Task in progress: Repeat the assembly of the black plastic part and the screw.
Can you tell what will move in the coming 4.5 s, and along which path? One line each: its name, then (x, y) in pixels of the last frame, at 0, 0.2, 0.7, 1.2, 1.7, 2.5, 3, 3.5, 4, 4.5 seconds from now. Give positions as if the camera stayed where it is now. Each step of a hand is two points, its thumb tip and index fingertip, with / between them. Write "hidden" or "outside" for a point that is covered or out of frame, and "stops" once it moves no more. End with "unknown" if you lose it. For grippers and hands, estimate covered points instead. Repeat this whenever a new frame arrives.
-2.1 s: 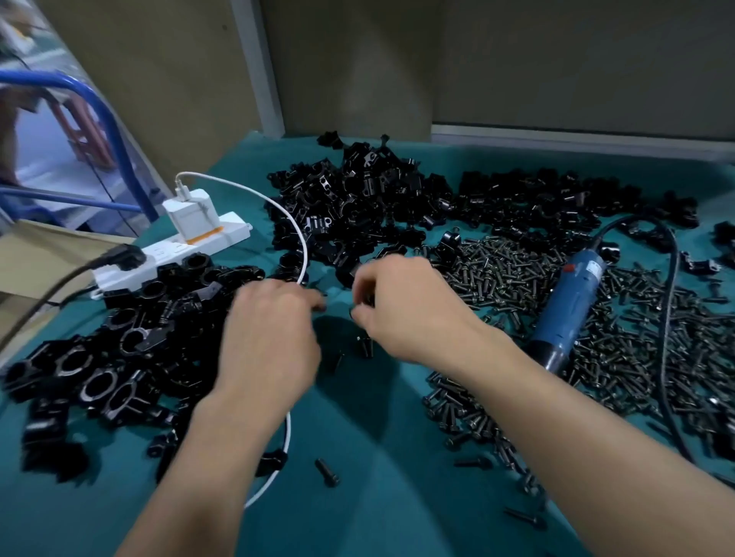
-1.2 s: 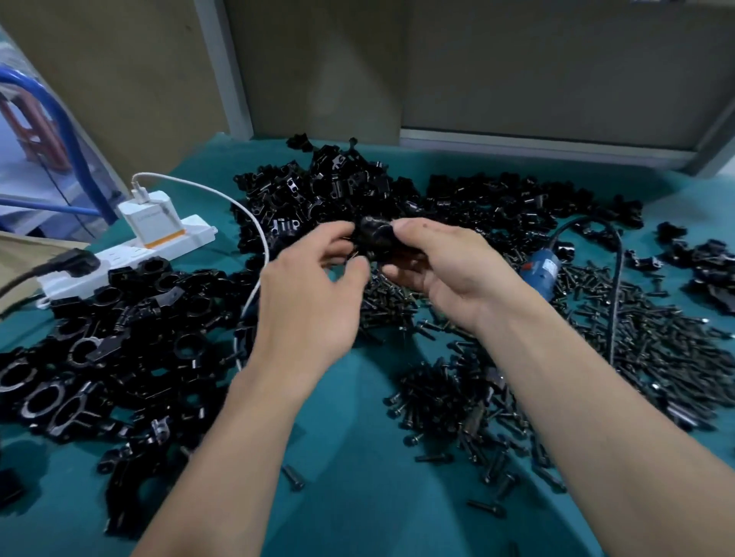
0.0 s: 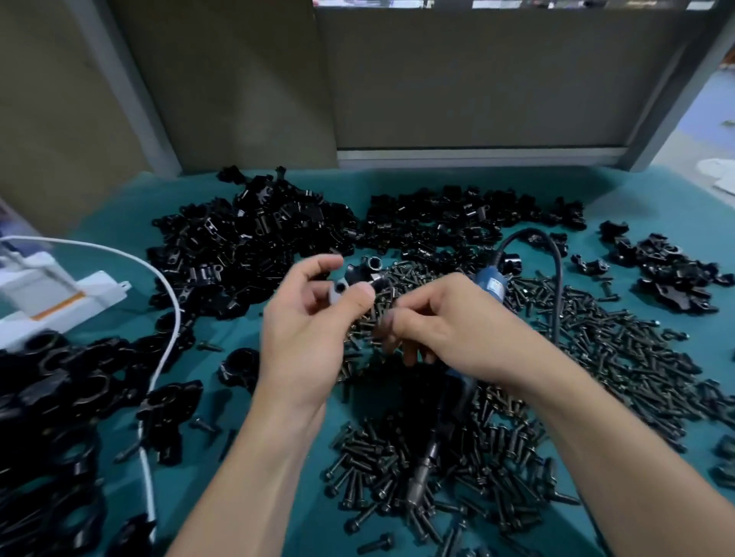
black plastic clamp piece: (359, 279) (192, 304) hidden hidden hidden hidden hidden hidden hidden hidden
black plastic clamp body: hidden hidden (300, 270) (383, 266) (395, 278) (350, 313) (345, 285) (348, 273) (379, 282) (364, 301)
black plastic clamp cap: hidden hidden hidden hidden hidden hidden (416, 242) (369, 297) (401, 286) hidden
left hand: (373, 291)/(351, 262) (223, 300)/(232, 308) (189, 353)/(164, 304) (388, 277)/(413, 286) (409, 294)/(411, 247) (363, 319)/(389, 295) (331, 260)/(362, 241) (334, 260)/(366, 241) (405, 313)/(396, 245) (366, 301)/(387, 283)
right hand: (381, 312)/(388, 343) (338, 280)/(323, 269) (311, 273)/(299, 256) (387, 285)/(357, 287) (396, 302)/(387, 305) (440, 258)/(427, 241) (387, 257)/(392, 268) (367, 289)/(357, 296) (391, 300)/(397, 279) (415, 246)/(403, 249)

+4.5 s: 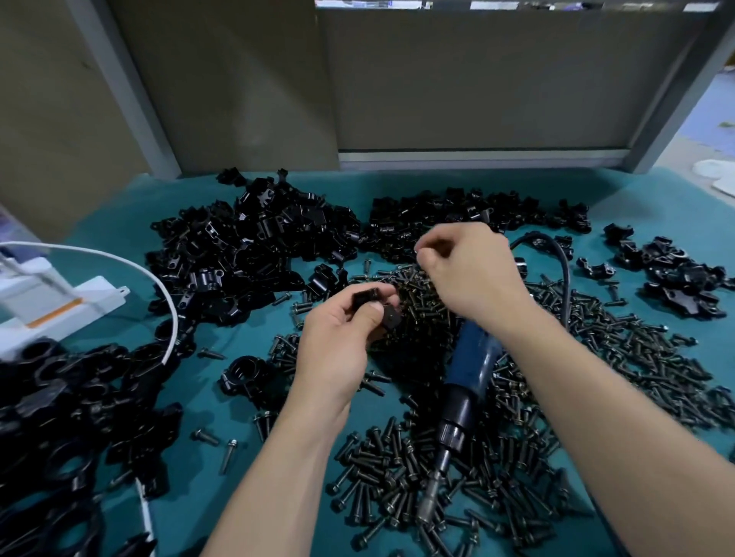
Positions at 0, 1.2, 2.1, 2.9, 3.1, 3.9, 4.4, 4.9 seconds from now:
black plastic clamp body: (373, 308) (392, 319) (387, 309) (381, 307) (368, 307) (385, 318) (378, 320) (390, 325)
black plastic clamp cap: hidden (414, 302) (399, 295) (389, 301) (372, 294) (394, 313) (389, 317) (404, 321)
dark metal screw: hidden hidden hidden hidden hidden hidden (496, 345) (433, 303)
left hand: (375, 308)/(396, 289) (437, 314)/(430, 322) (409, 318)/(413, 250) (405, 307)/(412, 291) (398, 306)/(407, 295) (401, 307)/(407, 306) (387, 307)/(400, 309) (401, 312)/(415, 309)
right hand: (424, 251)/(411, 254) (429, 285)/(409, 287) (406, 313)/(406, 279) (400, 300)/(399, 299) (449, 289)/(438, 296) (497, 404)/(512, 380) (501, 335)/(495, 343) (442, 310)/(435, 294)

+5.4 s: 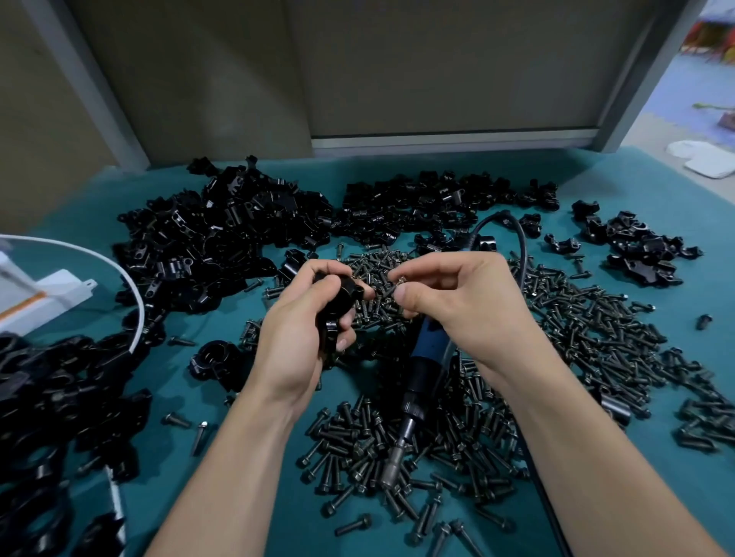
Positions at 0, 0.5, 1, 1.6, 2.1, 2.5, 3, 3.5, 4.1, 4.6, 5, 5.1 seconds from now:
black plastic clamp body: (335, 301) (363, 300) (368, 307) (353, 314) (352, 314) (318, 300) (330, 286) (367, 299) (373, 304) (364, 297) stops
black plastic clamp cap: (348, 291) (377, 295) (377, 303) (368, 309) (403, 277) (399, 277) (408, 275) (392, 269) (387, 285) (379, 282) stops
dark metal screw: (394, 286) (384, 285) (379, 303) hidden hidden hidden hidden hidden (383, 286) (375, 294) stops
left hand: (334, 282)/(354, 279) (387, 304)/(389, 290) (400, 309)/(385, 299) (354, 334)/(368, 286) (383, 329)/(374, 301) (344, 300)/(333, 291) (348, 299)/(324, 285) (381, 309)/(374, 286) (379, 300)/(383, 277) (388, 307)/(392, 275) (378, 305)/(376, 270) (381, 305)/(385, 272)
right hand: (392, 296)/(390, 278) (394, 281)/(387, 270) (385, 303)/(379, 299) (364, 309)/(352, 285) (420, 272)/(408, 247) (408, 267)/(395, 246) (403, 263)/(414, 260) (391, 271)/(403, 262) (391, 278)/(398, 269) (382, 289)/(390, 277) (388, 289)/(384, 272) (388, 290)/(383, 277)

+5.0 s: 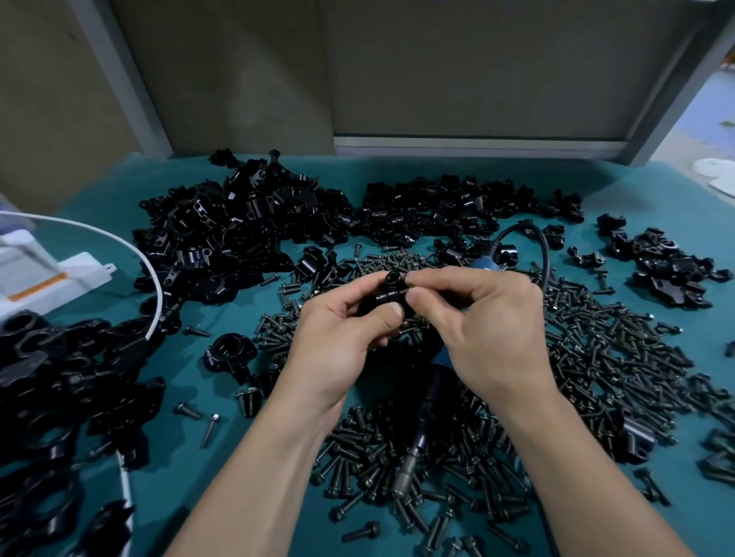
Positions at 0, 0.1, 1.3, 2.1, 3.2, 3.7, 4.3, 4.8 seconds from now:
blue electric screwdriver: (442, 368) (442, 368) (442, 368) (442, 368) (451, 343) (446, 369) stops
left hand: (396, 308)/(396, 273) (400, 309)/(405, 276) (406, 303)/(400, 269) (402, 305)/(391, 269) (396, 292)/(387, 264) (400, 294)/(395, 267) stops
right hand: (408, 293)/(406, 276) (409, 294)/(405, 281) (411, 284)/(412, 303) (413, 291)/(423, 319) (416, 325)/(491, 298) (412, 296)/(409, 293) (409, 271)/(419, 309) (410, 273)/(417, 309)

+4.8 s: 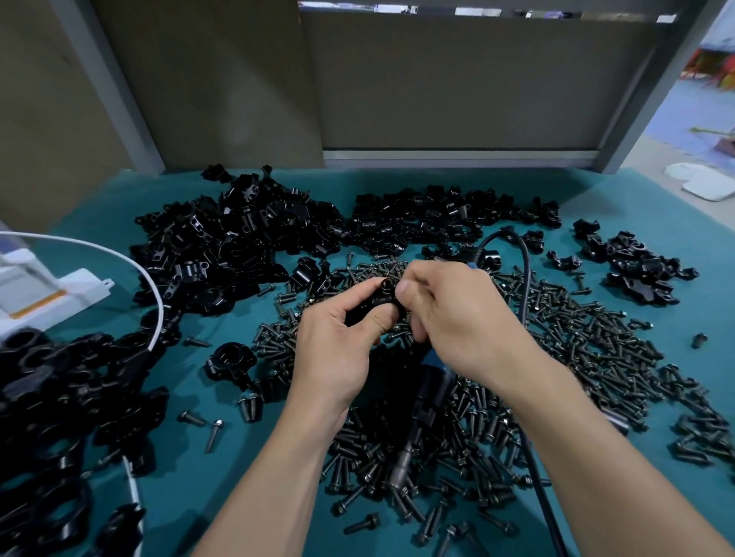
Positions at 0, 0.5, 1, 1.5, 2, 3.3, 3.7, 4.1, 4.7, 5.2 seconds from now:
blue electric screwdriver: (436, 370) (436, 370) (436, 370) (436, 370) (436, 370) (439, 341) (481, 325) (512, 221) (511, 231) (503, 235)
black plastic clamp body: (370, 304) (370, 305) (372, 308) (378, 307) (376, 309) (338, 287) (340, 299) (357, 304) (362, 303) (355, 308)
black plastic clamp cap: (387, 291) (388, 291) (391, 295) (398, 295) (394, 299) (353, 277) (355, 289) (372, 294) (375, 292) (366, 298)
dark metal screw: (395, 299) (398, 300) (400, 304) (408, 303) (403, 303) (363, 284) (365, 296) (381, 301) (384, 298) (374, 301)
left hand: (393, 303)/(387, 272) (393, 299)/(389, 274) (398, 306)/(396, 273) (405, 309)/(402, 273) (405, 317)/(404, 275) (362, 285)/(346, 257) (364, 294)/(349, 269) (386, 303)/(376, 275) (388, 301)/(377, 273) (380, 310)/(362, 286)
right hand: (400, 281)/(408, 315) (403, 270)/(413, 315) (401, 284)/(427, 328) (417, 288)/(419, 323) (405, 279)/(431, 327) (403, 331)/(481, 312) (451, 309)/(449, 303) (466, 215)/(489, 197) (480, 208)/(498, 207) (469, 214)/(485, 216)

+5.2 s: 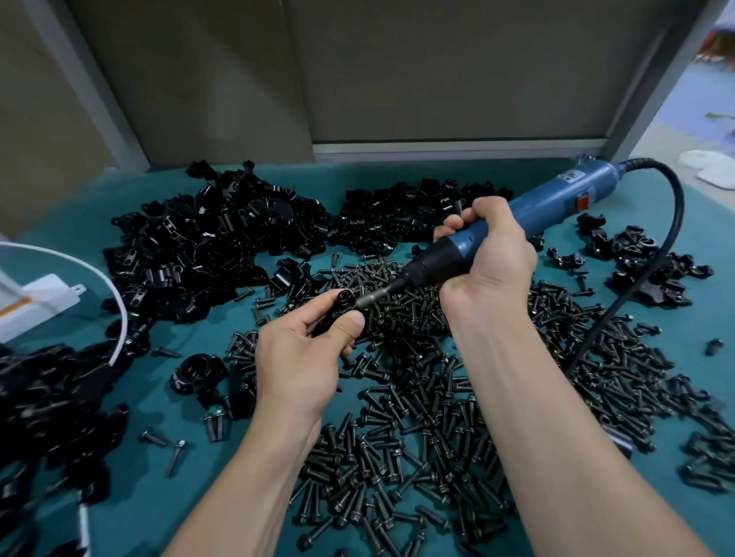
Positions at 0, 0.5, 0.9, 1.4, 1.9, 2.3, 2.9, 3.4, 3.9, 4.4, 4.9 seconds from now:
blue electric screwdriver: (494, 232) (484, 236) (488, 226) (484, 230) (484, 248) (486, 215) (449, 282) (429, 324) (448, 302) stops
black plastic clamp body: (332, 314) (329, 316) (329, 316) (329, 312) (330, 310) (337, 316) (306, 299) (319, 306) (296, 291) (289, 301) (284, 299)
black plastic clamp cap: (345, 302) (342, 305) (340, 304) (341, 302) (343, 298) (343, 303) (320, 296) (330, 298) (304, 282) (295, 292) (292, 293)
left hand: (360, 316)/(339, 289) (357, 315)/(337, 287) (358, 314)/(334, 287) (350, 312)/(329, 286) (356, 306)/(329, 271) (347, 310)/(338, 295) (301, 278)/(312, 287) (322, 282)/(336, 295) (322, 289)/(318, 283) (319, 303)/(314, 296) (312, 302)/(305, 289)
right hand: (457, 209)/(476, 210) (449, 212)/(472, 213) (447, 206)/(471, 208) (453, 198)/(465, 193) (465, 217)/(476, 221) (453, 185)/(467, 167) (434, 267)/(446, 263) (416, 304)/(425, 307) (404, 355)/(393, 367) (385, 362)/(381, 363) (388, 314)/(380, 318)

